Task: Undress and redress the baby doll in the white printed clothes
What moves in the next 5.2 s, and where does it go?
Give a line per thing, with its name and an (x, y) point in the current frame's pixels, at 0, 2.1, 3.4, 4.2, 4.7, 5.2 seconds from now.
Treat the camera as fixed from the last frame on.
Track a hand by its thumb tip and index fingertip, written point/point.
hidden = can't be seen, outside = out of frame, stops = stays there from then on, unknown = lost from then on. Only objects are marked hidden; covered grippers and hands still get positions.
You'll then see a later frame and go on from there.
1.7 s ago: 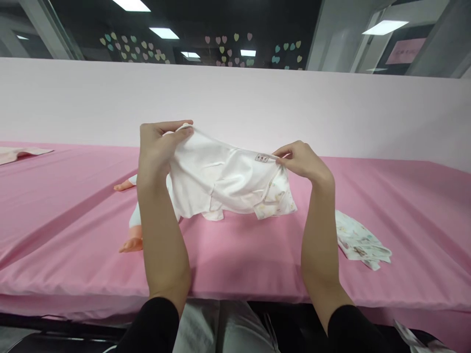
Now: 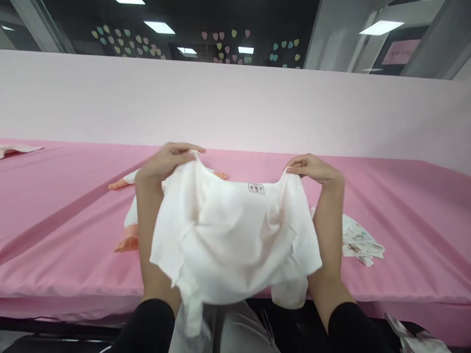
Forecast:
baby doll with white cloth body: (132, 211) (160, 176) (239, 191) (238, 197) (245, 188) (245, 189)
white printed baby shirt: (235, 235) (250, 192) (250, 192) (250, 192) (221, 193) (209, 193)
left hand: (197, 158)/(195, 156) (162, 171)/(155, 170) (243, 195)/(238, 191) (244, 189)/(241, 182) (211, 173)/(211, 176) (215, 155)/(218, 153)
right hand: (288, 175)/(287, 174) (181, 162)/(175, 168) (250, 177)/(253, 166) (224, 160)/(230, 160) (226, 160)/(231, 156) (220, 174)/(216, 171)

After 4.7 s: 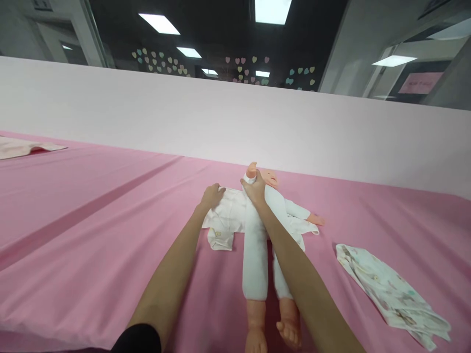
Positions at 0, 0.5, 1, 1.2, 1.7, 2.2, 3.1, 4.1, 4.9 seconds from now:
baby doll with white cloth body: (266, 218) (264, 216) (269, 222) (263, 218) (266, 217) (258, 221) (253, 223) (249, 230) (257, 220)
white printed baby shirt: (232, 214) (222, 216) (222, 213) (231, 215) (232, 215) (225, 211) (221, 206) (235, 210) (239, 213)
left hand: (224, 190)/(223, 193) (232, 174)/(236, 171) (250, 184)/(254, 185) (242, 182)/(246, 174) (233, 187)/(237, 179) (248, 187)/(253, 184) (251, 190)/(258, 181) (277, 214)/(273, 215) (280, 207)/(282, 205)
right hand: (243, 179)/(248, 174) (234, 193)/(230, 189) (239, 204)/(238, 198) (256, 213)/(258, 204) (271, 228)/(279, 219) (262, 232)/(269, 218) (260, 231)/(266, 222) (275, 230)/(269, 227) (278, 232)/(270, 229)

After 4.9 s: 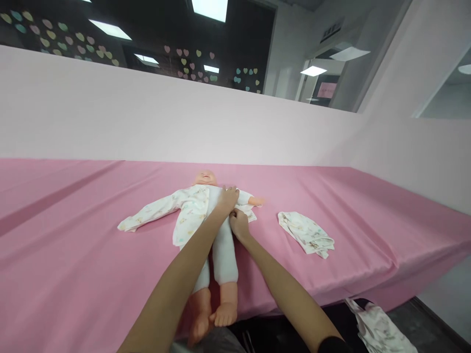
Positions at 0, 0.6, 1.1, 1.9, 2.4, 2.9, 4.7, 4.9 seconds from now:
left hand: (234, 195)/(237, 193) (225, 189)/(231, 172) (225, 190)/(234, 173) (228, 196)/(235, 187) (233, 199)/(234, 190) (237, 200)/(234, 189) unknown
right hand: (234, 215)/(227, 215) (231, 193)/(237, 189) (248, 179)/(249, 184) (256, 180)/(244, 178) (255, 185)/(248, 176) (250, 185)/(244, 181) (229, 199)/(223, 199) (230, 191)/(227, 190)

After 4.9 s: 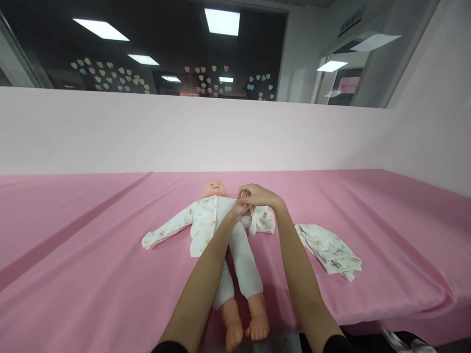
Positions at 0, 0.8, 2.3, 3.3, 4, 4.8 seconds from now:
baby doll with white cloth body: hidden (222, 222) (222, 225) (217, 229) (217, 230) (214, 229)
white printed baby shirt: (208, 218) (208, 219) (209, 216) (221, 208) (220, 213) (218, 215)
right hand: (244, 204)/(241, 202) (250, 203)/(250, 202) (250, 215)/(247, 213) (221, 225)/(222, 214) (225, 222)/(221, 218) (219, 235)/(213, 236)

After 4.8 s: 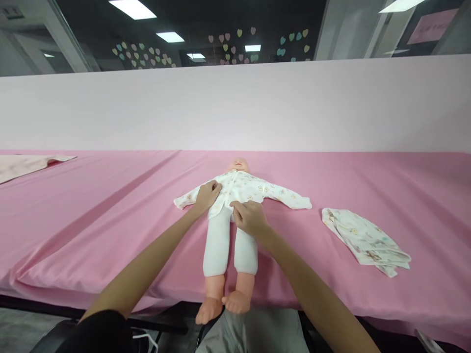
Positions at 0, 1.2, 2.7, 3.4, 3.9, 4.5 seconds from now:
left hand: (220, 185)/(218, 192) (212, 198)/(212, 197) (204, 194)/(206, 195) (204, 196)/(204, 197) (208, 195)/(210, 197) (207, 200)/(209, 199)

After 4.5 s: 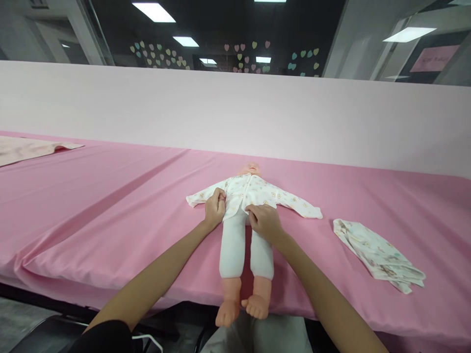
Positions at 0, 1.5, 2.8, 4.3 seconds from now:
white printed baby shirt: (248, 192) (248, 192) (248, 191) (261, 205)
white printed baby pants: (379, 254) (379, 254) (379, 254) (284, 147)
left hand: (221, 200)/(224, 199) (223, 200)/(225, 198) (222, 193)/(223, 195) (278, 140)/(274, 139)
right hand: (253, 212)/(247, 213) (254, 212)/(247, 213) (253, 212)/(247, 213) (285, 130)/(286, 124)

